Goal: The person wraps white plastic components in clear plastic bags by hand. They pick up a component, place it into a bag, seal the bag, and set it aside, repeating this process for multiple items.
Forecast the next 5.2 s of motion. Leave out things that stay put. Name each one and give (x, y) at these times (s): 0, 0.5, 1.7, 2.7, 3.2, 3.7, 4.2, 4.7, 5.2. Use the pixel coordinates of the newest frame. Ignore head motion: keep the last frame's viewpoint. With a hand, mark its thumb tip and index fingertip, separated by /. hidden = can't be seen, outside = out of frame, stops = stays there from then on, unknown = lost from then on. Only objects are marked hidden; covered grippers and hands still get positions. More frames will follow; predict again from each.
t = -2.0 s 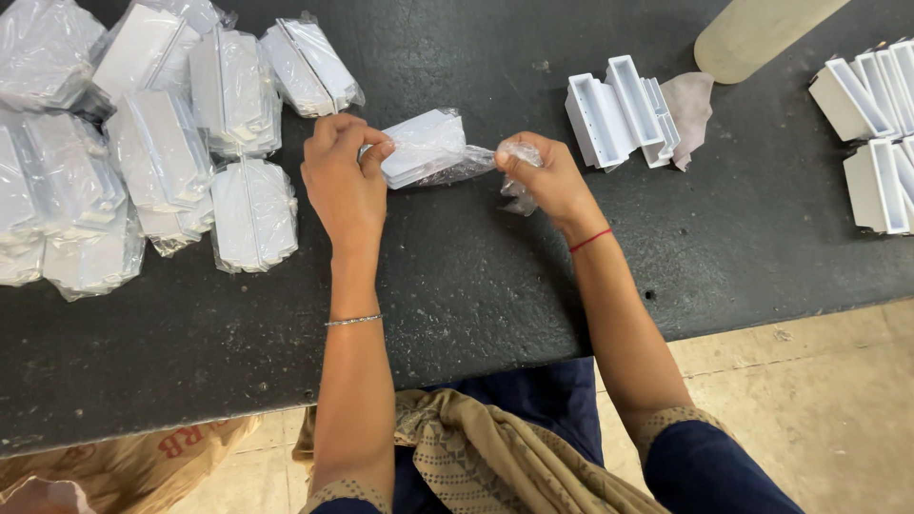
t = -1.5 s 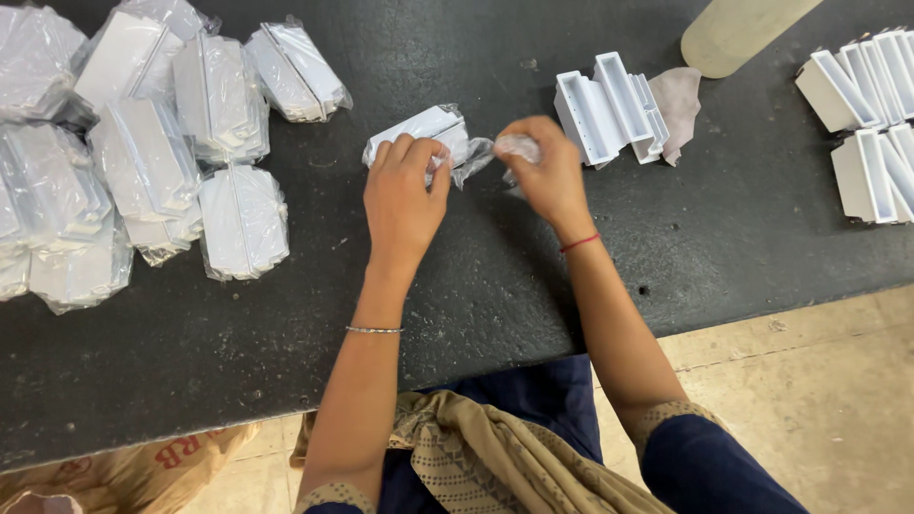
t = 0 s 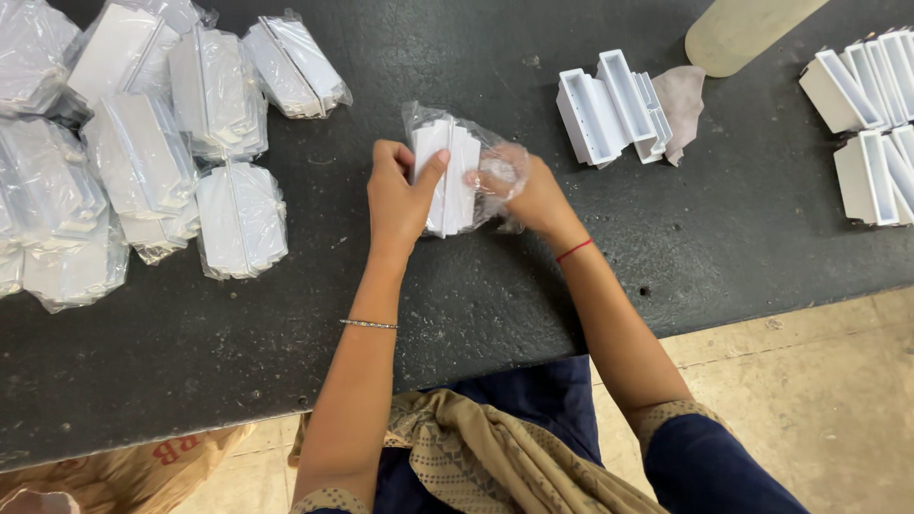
crumpled wad of clear plastic: (500, 178) (519, 164) (566, 176) (505, 168) (486, 183) (530, 105) (488, 116) (391, 173) (458, 138)
clear plastic bag: (457, 168) (449, 169) (403, 124) (458, 173) (430, 163) (410, 166) (410, 152) (388, 165) hidden
white plastic component: (461, 180) (477, 174) (536, 136) (565, 119) stops
white plastic component: (430, 174) (415, 182) (376, 166) (420, 177) (435, 184) (533, 153) (541, 116) stops
left hand: (443, 156)/(411, 158) (408, 132)/(404, 129) (325, 128)/(349, 117) (398, 123)/(423, 123) (368, 134)/(381, 137) (396, 125)/(354, 114) (391, 163)/(390, 134) (357, 144)/(380, 126) (451, 160)/(462, 129)
right hand: (470, 179)/(483, 163) (489, 155)/(488, 140) (557, 177)/(572, 169) (460, 169)/(467, 144) (446, 193)/(464, 151) (515, 115)/(536, 81) (466, 114)/(477, 96) (374, 212)/(373, 144) (450, 125)/(449, 118)

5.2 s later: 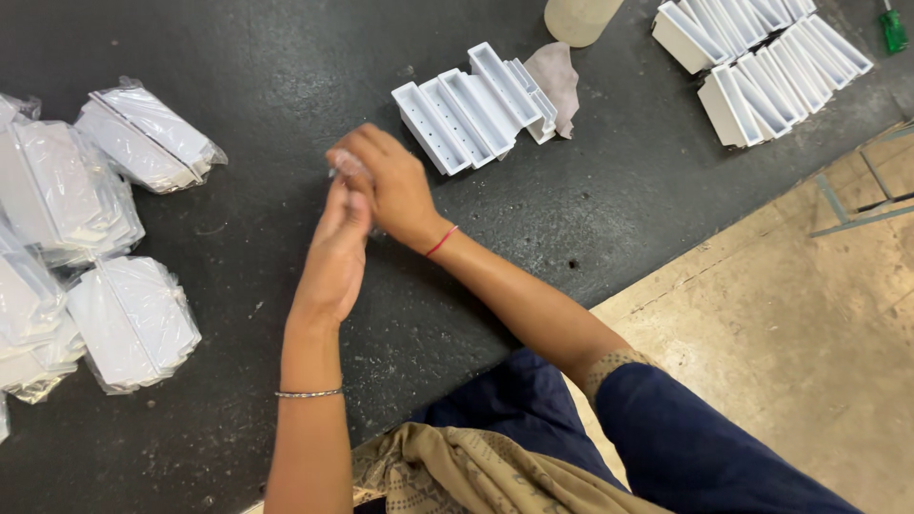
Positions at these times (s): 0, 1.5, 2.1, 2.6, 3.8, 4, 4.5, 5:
crumpled wad of clear plastic: (350, 168) (396, 161) (380, 182) (372, 187) (360, 197) (355, 190) (359, 185) (367, 195)
clear plastic bag: (134, 323) (156, 291) (328, 185) (323, 191) (335, 211) stops
white plastic component: (157, 314) (173, 285) (333, 191) (326, 200) (342, 220) stops
white plastic component: (111, 331) (130, 301) (322, 184) (318, 189) (330, 207) stops
left hand: (347, 195)/(353, 158) (208, 295)/(118, 299) (340, 197)/(296, 158) (312, 190)/(298, 165) (335, 206)/(323, 196) (333, 210)/(322, 195) (324, 209)/(319, 192) (333, 208)/(323, 193)
right hand: (338, 159)/(335, 151) (350, 146)/(386, 157) (340, 182)/(327, 147) (339, 186)/(330, 166) (339, 198)/(333, 181) (340, 196)/(333, 181) (338, 191)/(335, 182) (348, 203)/(337, 183)

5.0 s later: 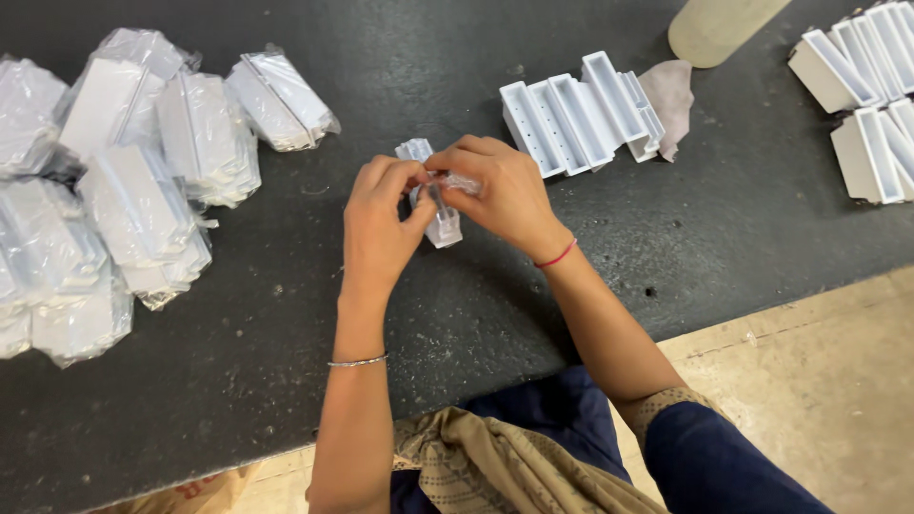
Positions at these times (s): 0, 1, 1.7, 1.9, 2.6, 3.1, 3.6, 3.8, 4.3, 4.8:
crumpled wad of clear plastic: (460, 184) (454, 180) (469, 191) (472, 190) (475, 177) (465, 195) (469, 201) (478, 206) (471, 184) (458, 181)
clear plastic bag: (431, 193) (430, 194) (429, 196) (427, 196) (426, 195) (412, 188) (419, 181) (422, 183) (431, 197) (428, 192)
white plastic component: (436, 204) (435, 205) (430, 205) (428, 205) (426, 204) (415, 196) (421, 188) (424, 194) (434, 210) (430, 206)
white plastic component: (430, 190) (429, 190) (428, 193) (427, 193) (425, 192) (412, 185) (418, 176) (421, 177) (431, 199) (429, 194)
left hand: (426, 191)/(420, 175) (430, 189)/(424, 177) (414, 180)/(425, 156) (414, 182)/(422, 161) (412, 174)/(407, 170) (388, 165)/(379, 166) (416, 192)/(404, 183) (408, 185)/(401, 178) (400, 184)/(408, 178) (400, 176)/(399, 173)
right hand: (441, 188)/(435, 168) (438, 180)/(436, 162) (449, 167)/(436, 164) (450, 166)/(440, 167) (446, 164)/(442, 161) (442, 176)/(447, 191) (450, 166)/(445, 186) (454, 171)/(451, 189) (450, 192)/(438, 171) (448, 186)/(444, 165)

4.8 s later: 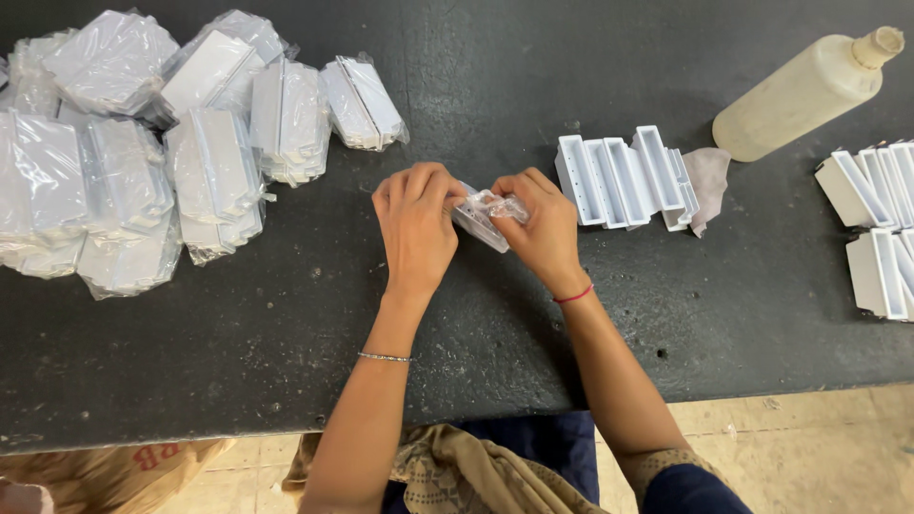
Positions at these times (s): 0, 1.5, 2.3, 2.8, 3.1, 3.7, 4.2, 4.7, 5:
crumpled wad of clear plastic: (507, 210) (531, 206) (534, 211) (510, 220) (518, 216) (543, 205) (542, 198) (513, 241) (558, 274)
clear plastic bag: (478, 214) (478, 215) (480, 221) (472, 217) (468, 215) (459, 188) (475, 200) (468, 219) (488, 231)
white plastic component: (477, 227) (475, 227) (479, 238) (476, 237) (466, 231) (457, 218) (475, 213) (468, 236) (478, 239)
white plastic component: (478, 216) (480, 216) (480, 227) (472, 222) (467, 220) (457, 202) (471, 203) (458, 222) (464, 223)
left hand: (457, 194)/(458, 191) (471, 201)/(460, 193) (489, 221)/(470, 195) (480, 200)/(469, 201) (460, 194)/(453, 186) (411, 172)/(398, 173) (466, 197)/(457, 194) (471, 191)/(467, 189) (480, 198)/(477, 194)
right hand: (496, 213)/(498, 193) (505, 192)/(506, 176) (518, 180)/(523, 180) (485, 223)/(493, 199) (488, 216)/(491, 204) (517, 186)/(523, 186) (519, 182)/(524, 178) (499, 235)/(489, 213) (533, 261)/(528, 239)

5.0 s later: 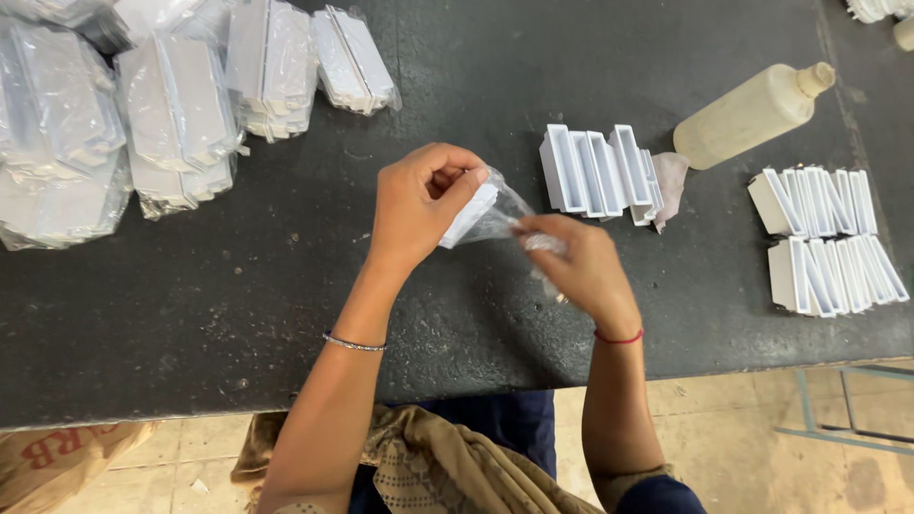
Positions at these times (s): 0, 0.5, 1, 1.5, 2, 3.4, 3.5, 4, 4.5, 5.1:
crumpled wad of clear plastic: (546, 257) (526, 257) (519, 268) (528, 260) (537, 238) (539, 235) (551, 236) (553, 225) (539, 255) (556, 232)
clear plastic bag: (483, 208) (495, 217) (484, 221) (489, 217) (493, 214) (449, 178) (419, 168) (420, 167) (415, 158) (437, 179)
white plastic component: (471, 216) (495, 230) (481, 227) (489, 225) (490, 219) (498, 204) (516, 195) (529, 188) (521, 203) (538, 169)
white plastic component: (458, 198) (472, 191) (461, 208) (463, 213) (464, 203) (407, 175) (375, 164) (377, 168) (375, 167) (404, 179)
left hand: (482, 172)/(478, 168) (519, 211)/(513, 205) (471, 201)/(442, 190) (492, 185)/(475, 164) (491, 179)/(481, 156) (399, 123)/(408, 117) (361, 112)/(370, 106) (332, 116)/(345, 105) (324, 119)/(338, 104) (365, 129)/(378, 117)
right hand: (522, 242)/(518, 221) (512, 238)/(520, 232) (496, 238)/(499, 231) (509, 227)/(514, 204) (508, 217)/(513, 204) (529, 209)/(537, 187) (541, 205)/(553, 187) (542, 199)/(567, 178) (523, 245)/(536, 232) (536, 216)/(550, 201)

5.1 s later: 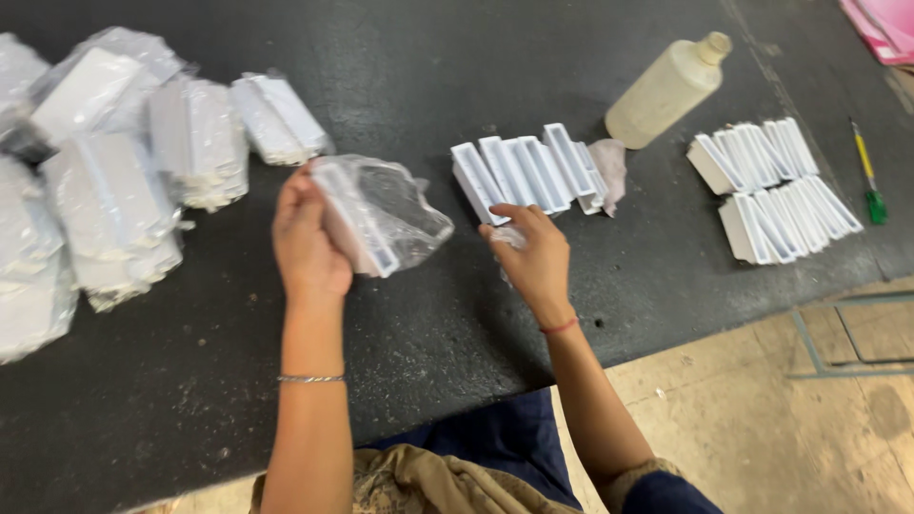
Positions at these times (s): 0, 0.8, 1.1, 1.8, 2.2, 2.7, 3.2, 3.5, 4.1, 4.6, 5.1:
crumpled wad of clear plastic: (507, 238) (462, 243) (460, 257) (473, 263) (469, 263) (478, 255) (491, 252) (512, 275) (521, 274) (499, 259) (421, 268)
clear plastic bag: (386, 211) (422, 237) (421, 241) (434, 243) (431, 236) (431, 249) (405, 246) (357, 246) (338, 236) (358, 237) (389, 234)
white plastic component: (354, 218) (402, 237) (401, 242) (416, 252) (416, 244) (423, 263) (421, 258) (455, 253) (461, 245) (462, 201) (461, 206)
left hand: (305, 180)/(316, 166) (389, 192)/(402, 178) (384, 190)/(390, 174) (407, 200)/(405, 196) (386, 189)/(385, 194) (385, 197)/(386, 199) (342, 191)/(342, 190) (276, 187)/(278, 181) (254, 193)/(255, 185) (282, 186)/(285, 179) (365, 182)/(373, 179)
right hand: (485, 227)/(495, 211) (450, 233)/(444, 207) (441, 242)/(434, 207) (445, 250)/(441, 235) (443, 247)/(441, 208) (455, 252)/(455, 225) (465, 242)/(470, 232) (495, 251)/(508, 249) (488, 266)/(504, 244) (467, 239)/(493, 220) (389, 264)/(397, 237)

